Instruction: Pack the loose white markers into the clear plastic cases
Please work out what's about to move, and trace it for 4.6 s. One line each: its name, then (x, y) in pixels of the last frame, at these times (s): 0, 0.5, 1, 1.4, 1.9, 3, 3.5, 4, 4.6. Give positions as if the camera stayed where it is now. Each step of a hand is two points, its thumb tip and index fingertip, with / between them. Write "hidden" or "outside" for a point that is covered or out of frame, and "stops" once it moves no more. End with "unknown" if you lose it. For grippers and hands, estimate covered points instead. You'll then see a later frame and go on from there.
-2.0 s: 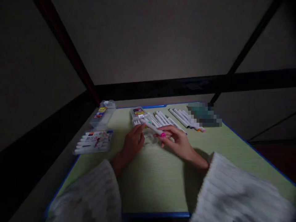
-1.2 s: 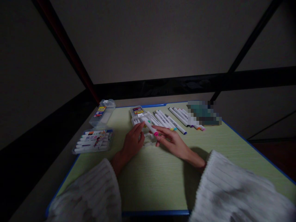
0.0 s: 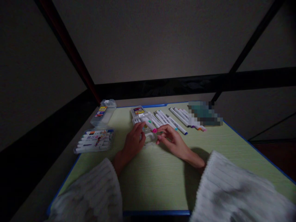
white marker with pink cap: (149, 124) (148, 123) (145, 121) (143, 117) stops
right hand: (158, 136)/(157, 133) (156, 140)/(153, 133) (156, 140)/(153, 133) (156, 140)/(153, 133) (157, 140)/(153, 134) (155, 141)/(155, 145) stops

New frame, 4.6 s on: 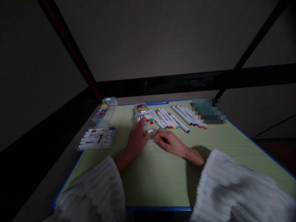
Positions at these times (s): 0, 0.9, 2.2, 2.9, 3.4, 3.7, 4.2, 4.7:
left hand: (145, 132)/(147, 118) (144, 131)/(146, 120) (144, 129)/(146, 124) stops
right hand: (155, 140)/(156, 143) (155, 139)/(155, 143) (159, 140)/(160, 143) (159, 140)/(158, 140) (167, 130)/(165, 132) (173, 126)/(172, 127) (187, 120)/(184, 120) (187, 121)/(189, 120)

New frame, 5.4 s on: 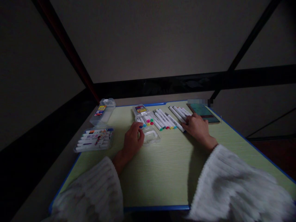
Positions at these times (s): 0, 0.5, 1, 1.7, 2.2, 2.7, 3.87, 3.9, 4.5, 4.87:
white marker with black cap: (179, 115) (178, 115) (176, 114) (175, 113) (175, 114) (176, 115) (161, 132) (161, 132) (173, 135) (167, 132)
left hand: (140, 130)/(144, 126) (140, 130)/(144, 126) (140, 130)/(144, 126) (141, 131)/(145, 126) (142, 131)/(146, 127) (149, 137)/(156, 133) (156, 142)/(165, 138) (157, 142)/(165, 138) (160, 140)/(167, 136) (154, 137)/(162, 133)
right hand: (184, 123)/(187, 123) (185, 122)/(187, 122) (184, 118)/(185, 117) (181, 116)/(181, 114) (181, 117)/(180, 113) (180, 120)/(177, 114) (165, 136)/(160, 127) (164, 136)/(160, 128) (169, 139)/(166, 131) (167, 137)/(162, 130)

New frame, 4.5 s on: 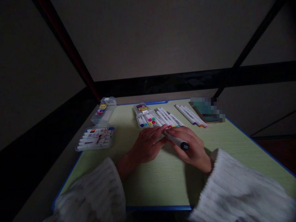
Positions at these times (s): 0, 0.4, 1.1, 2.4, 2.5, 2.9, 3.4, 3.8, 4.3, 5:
white marker with black cap: (175, 139) (169, 135) (162, 130) (157, 127) (156, 127) (154, 126) (152, 126) stops
left hand: (161, 141)/(169, 138) (155, 139)/(163, 134) (152, 137)/(160, 129) (150, 135)/(157, 128) (150, 134)/(157, 128) (148, 132)/(155, 127) (146, 132)/(150, 122) stops
right hand: (171, 142)/(168, 134) (168, 139)/(163, 133) (165, 135)/(158, 127) (162, 137)/(157, 128) (161, 138)/(157, 127) (160, 138)/(156, 127) (159, 138)/(154, 128) (159, 137)/(154, 128) stops

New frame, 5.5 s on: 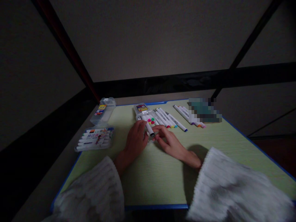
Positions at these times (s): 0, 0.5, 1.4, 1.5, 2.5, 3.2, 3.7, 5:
white marker with black cap: (148, 127) (148, 126) (147, 124) (146, 124) (146, 122) (146, 121) (145, 120) (143, 117)

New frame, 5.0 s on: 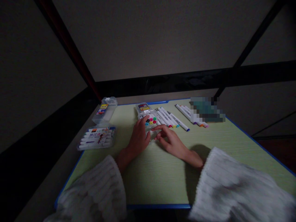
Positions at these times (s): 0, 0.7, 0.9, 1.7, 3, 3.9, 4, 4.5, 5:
left hand: (149, 132)/(149, 117) (149, 131)/(149, 117) (148, 132)/(148, 118) (148, 131)/(148, 118) (145, 131)/(147, 129) (145, 134)/(148, 131) stops
right hand: (158, 138)/(153, 132) (159, 138)/(154, 131) (159, 138)/(154, 132) (159, 138)/(153, 134) (158, 138)/(157, 142) (185, 119)/(185, 121) (189, 118)/(188, 119) (194, 120)/(196, 118) (193, 122)/(197, 121)

